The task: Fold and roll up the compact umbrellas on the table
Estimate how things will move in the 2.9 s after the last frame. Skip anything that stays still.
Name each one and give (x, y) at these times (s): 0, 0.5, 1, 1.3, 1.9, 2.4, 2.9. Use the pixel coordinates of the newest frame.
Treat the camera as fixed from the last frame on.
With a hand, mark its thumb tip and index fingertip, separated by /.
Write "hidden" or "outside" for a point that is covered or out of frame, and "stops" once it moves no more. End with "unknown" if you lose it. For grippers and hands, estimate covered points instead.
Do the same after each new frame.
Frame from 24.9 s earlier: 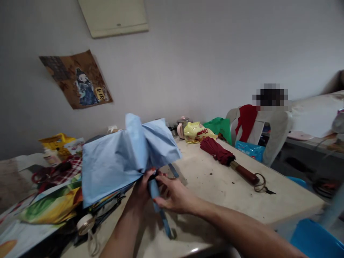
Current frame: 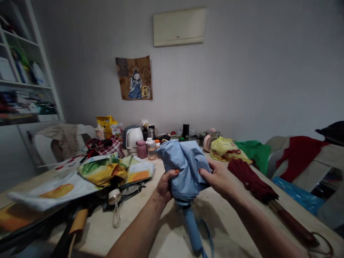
light blue compact umbrella: (185, 179) (175, 169) (172, 173) (176, 176) (176, 179) (183, 186) (192, 200)
left hand: (178, 173)/(180, 170) (169, 163)/(169, 161) (160, 162)/(163, 161) (167, 170)/(173, 171) (172, 168)/(174, 170) (181, 178)/(187, 176) (199, 195)/(202, 186)
right hand: (198, 169)/(196, 166) (184, 198)/(185, 181) unknown

